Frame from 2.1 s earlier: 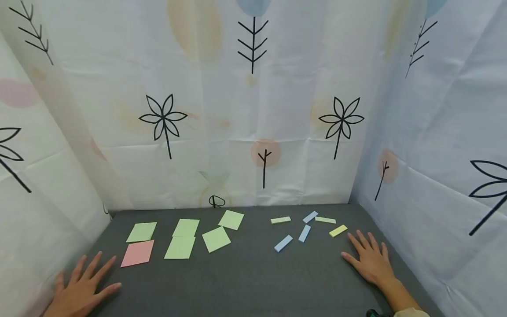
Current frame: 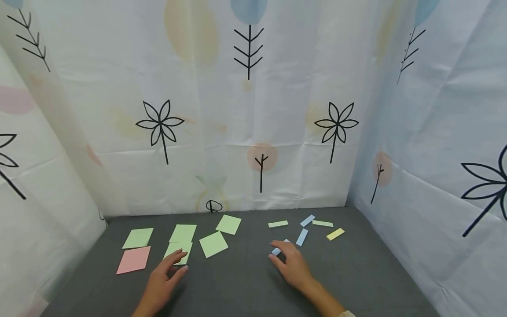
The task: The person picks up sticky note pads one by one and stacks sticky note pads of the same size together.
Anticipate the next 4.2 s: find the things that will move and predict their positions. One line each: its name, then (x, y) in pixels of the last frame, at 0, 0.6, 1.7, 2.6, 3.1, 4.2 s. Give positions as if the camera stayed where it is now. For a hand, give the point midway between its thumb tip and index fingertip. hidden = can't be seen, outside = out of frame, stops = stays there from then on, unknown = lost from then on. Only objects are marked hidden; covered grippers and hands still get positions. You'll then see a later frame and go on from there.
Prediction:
green square sticky note pad: (213, 245) (213, 245) (216, 245) (230, 250) stops
left hand: (184, 261) (195, 253) (208, 254) (220, 257) stops
right hand: (269, 252) (242, 249) (223, 254) (237, 263) (239, 259) (237, 256)

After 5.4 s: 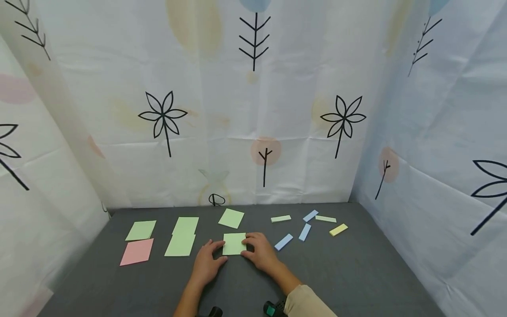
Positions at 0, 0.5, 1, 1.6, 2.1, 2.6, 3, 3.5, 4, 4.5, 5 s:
green square sticky note pad: (231, 218) (231, 218) (231, 218) (232, 219) (223, 219) (213, 224) (213, 228) stops
left hand: (223, 252) (224, 248) (226, 232) (229, 227) (220, 229) (214, 237) (211, 240) (209, 238) (209, 237) stops

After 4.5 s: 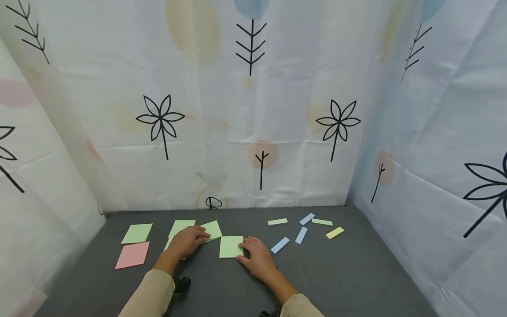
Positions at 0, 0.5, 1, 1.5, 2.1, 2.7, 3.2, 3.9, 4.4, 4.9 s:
green square sticky note pad: (209, 231) (209, 231) (208, 232) (208, 231) (208, 231) (216, 238) (222, 242) (229, 246) stops
left hand: (205, 240) (203, 238) (198, 233) (197, 232) (197, 229) (202, 234) (208, 238) (218, 240) stops

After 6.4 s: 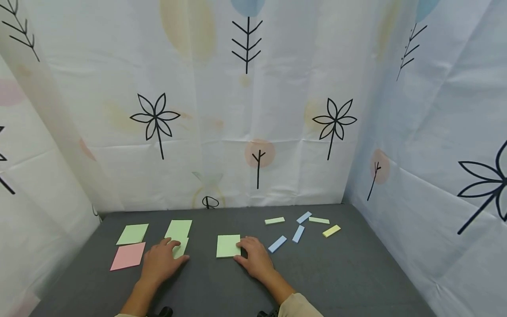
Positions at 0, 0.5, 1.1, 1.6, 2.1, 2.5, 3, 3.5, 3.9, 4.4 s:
green square sticky note pad: (173, 248) (183, 247) (193, 244) (193, 243) (193, 243) (193, 243) (194, 244) stops
left hand: (181, 253) (188, 253) (198, 247) (196, 246) (196, 245) (196, 245) (198, 247) stops

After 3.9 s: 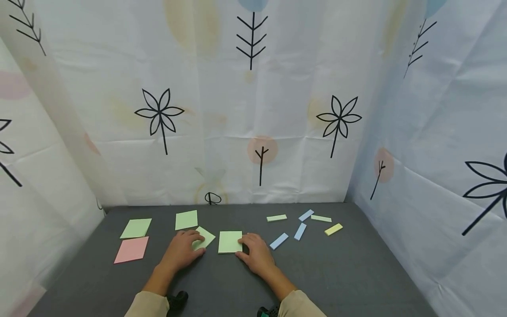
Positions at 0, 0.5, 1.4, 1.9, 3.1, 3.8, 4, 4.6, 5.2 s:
green square sticky note pad: (200, 239) (200, 239) (199, 237) (200, 235) (226, 240) stops
left hand: (202, 246) (202, 245) (190, 242) (188, 237) (212, 232) (217, 235) (217, 235) (210, 230) (193, 226)

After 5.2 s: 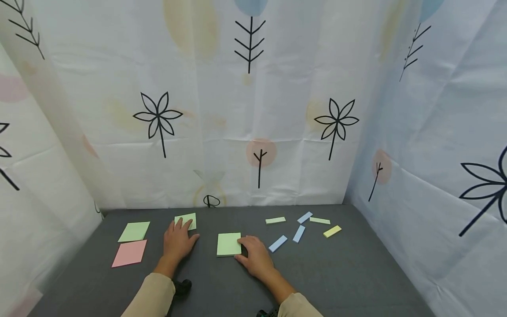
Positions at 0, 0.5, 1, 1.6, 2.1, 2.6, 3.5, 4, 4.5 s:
green square sticky note pad: (185, 222) (185, 223) (184, 225) (184, 233) (184, 234) (189, 237) (196, 237) stops
left hand: (192, 229) (192, 232) (192, 238) (191, 246) (180, 243) (179, 251) (189, 254) (191, 247) (192, 248)

